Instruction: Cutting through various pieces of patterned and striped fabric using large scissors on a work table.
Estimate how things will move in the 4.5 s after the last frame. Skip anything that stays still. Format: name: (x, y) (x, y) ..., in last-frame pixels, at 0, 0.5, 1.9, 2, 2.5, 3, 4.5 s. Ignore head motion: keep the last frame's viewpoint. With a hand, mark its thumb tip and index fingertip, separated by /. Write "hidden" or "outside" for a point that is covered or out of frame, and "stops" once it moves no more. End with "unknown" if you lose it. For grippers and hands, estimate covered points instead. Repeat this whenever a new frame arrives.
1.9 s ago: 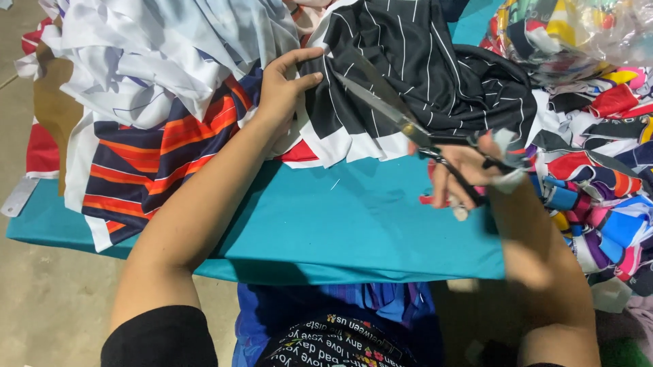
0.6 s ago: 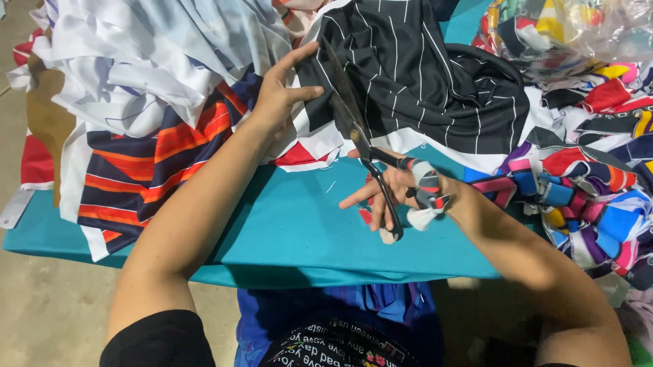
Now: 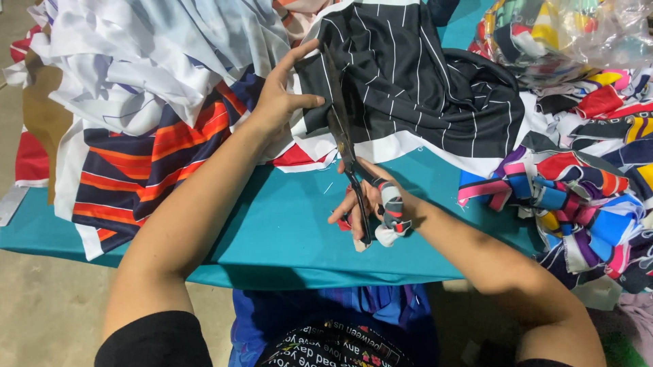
left hand: (323, 102)/(317, 44) (325, 94)/(320, 53) (331, 104)/(323, 49) (331, 104)/(323, 49) (332, 104)/(322, 50) (326, 92)/(317, 47) (335, 95)/(322, 48)
right hand: (384, 215)/(341, 178) (359, 179)/(340, 175) (360, 200)/(341, 173) (357, 200)/(341, 174) (349, 196)/(338, 172) (355, 200)/(338, 171) (344, 194)/(339, 164)

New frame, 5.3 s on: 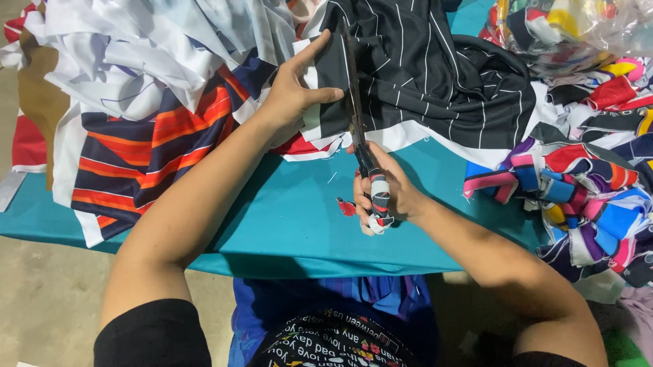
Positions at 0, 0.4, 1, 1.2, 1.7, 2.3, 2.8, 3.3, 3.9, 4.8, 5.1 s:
large scissors with cloth-wrapped handle: (357, 126) (357, 126) (354, 126) (350, 128) (425, 159) (488, 110) (501, 23) (379, 78) (428, 55) (410, 70) (393, 80)
left hand: (341, 96)/(328, 33) (344, 98)/(329, 34) (329, 68)/(321, 32) (311, 63)/(315, 38) (323, 70)/(326, 60) (319, 87)/(337, 89) (321, 90)/(350, 72) (308, 91)/(341, 90) (326, 96)/(354, 85) (329, 105)/(359, 97) (330, 98)/(359, 95)
right hand: (359, 186)/(348, 159) (359, 185)/(347, 158) (365, 182)/(343, 153) (360, 174)/(341, 154) (459, 217)/(431, 174) (518, 178)/(511, 115) (448, 75)/(482, 47) (382, 124)/(397, 95) (425, 127)/(440, 86) (385, 132)/(402, 104) (384, 147)/(376, 104)

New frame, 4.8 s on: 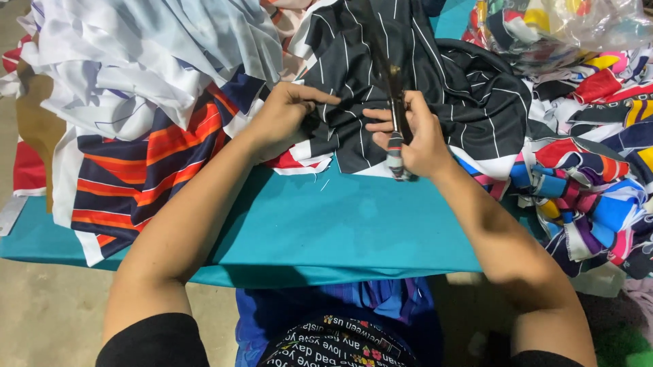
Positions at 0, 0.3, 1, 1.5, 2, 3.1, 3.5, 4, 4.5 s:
large scissors with cloth-wrapped handle: (392, 73) (376, 84) (420, 60) (384, 86) (385, 86) (405, 116) (408, 126) (365, 119) (346, 127)
left hand: (316, 111)/(345, 102) (317, 105)/(345, 101) (318, 103)/(346, 94) (326, 102)/(340, 105) (344, 73)/(359, 66) (318, 71)/(318, 42) (320, 68)/(316, 33) (323, 77)/(314, 32) (332, 92)/(322, 37)
right hand: (372, 135)/(387, 107) (372, 150)/(363, 108) (390, 113)/(420, 79) (373, 107)/(350, 141) (397, 103)/(371, 103) (486, 127)/(416, 147) (492, 131)/(418, 153) (419, 142)/(365, 151) (356, 173)/(343, 161)

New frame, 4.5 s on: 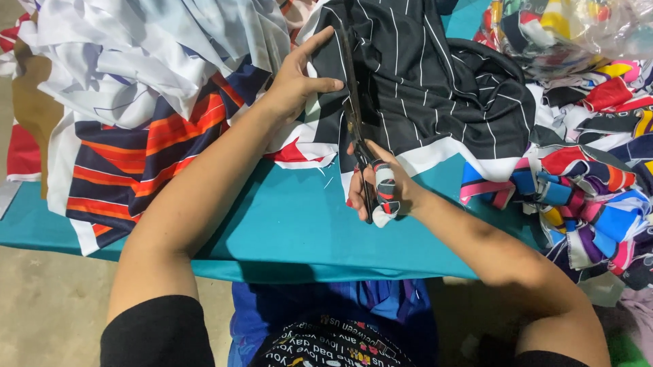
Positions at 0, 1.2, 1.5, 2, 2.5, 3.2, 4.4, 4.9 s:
left hand: (341, 88)/(334, 31) (337, 84)/(334, 29) (333, 84)/(334, 28) (339, 83)/(334, 28) (335, 81)/(334, 29) (341, 83)/(336, 25) (317, 51)/(326, 35) (341, 84)/(336, 23)
right hand: (363, 172)/(349, 159) (372, 173)/(350, 159) (365, 172)/(350, 159) (361, 175)/(350, 159) (365, 175)/(350, 158) (373, 170)/(350, 161) (381, 163)/(354, 153) (362, 171)/(350, 154)

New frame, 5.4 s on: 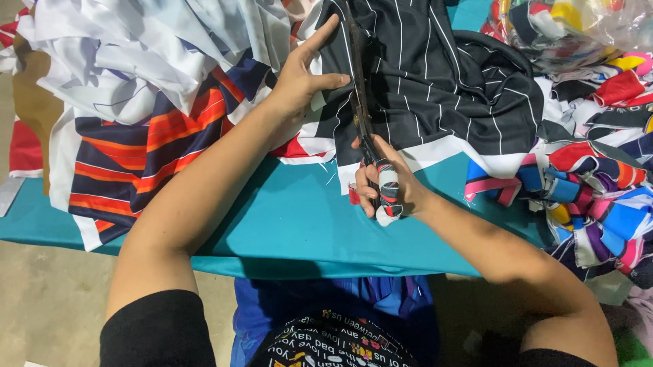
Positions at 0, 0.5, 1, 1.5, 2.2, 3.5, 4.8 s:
left hand: (348, 82)/(337, 17) (347, 82)/(334, 17) (348, 81)/(335, 17) (349, 85)/(336, 19) (352, 90)/(339, 21) (321, 48)/(330, 32) (342, 73)/(331, 9)
right hand: (367, 171)/(353, 153) (383, 186)/(354, 155) (365, 177)/(350, 149) (367, 185)/(353, 151) (371, 174)/(353, 151) (363, 175)/(349, 151) (360, 172)/(350, 148)

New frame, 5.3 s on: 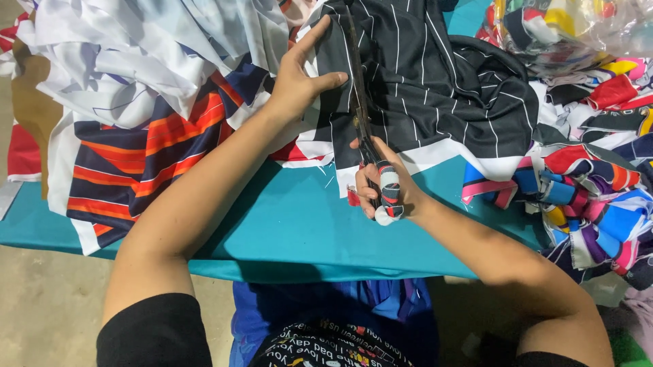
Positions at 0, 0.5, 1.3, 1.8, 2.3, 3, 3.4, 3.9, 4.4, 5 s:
large scissors with cloth-wrapped handle: (361, 120) (360, 120) (362, 119) (363, 118) (366, 116) (365, 117) (364, 118) (363, 117) (354, 121) (492, 123)
left hand: (344, 76)/(328, 19) (346, 79)/(327, 19) (349, 82)/(331, 22) (353, 87)/(334, 26) (356, 91)/(339, 29) (353, 90)/(336, 31) (353, 91)/(337, 30) (353, 93)/(338, 32) (304, 49)/(314, 27) (333, 68)/(332, 67)
right hand: (358, 172)/(349, 151) (361, 173)/(352, 153) (369, 173)/(353, 148) (372, 165)/(353, 146) (369, 170)/(355, 144) (371, 160)/(355, 145) (364, 170)/(354, 145) (363, 159)/(352, 145) (355, 170)/(352, 152) (500, 205)/(533, 115)

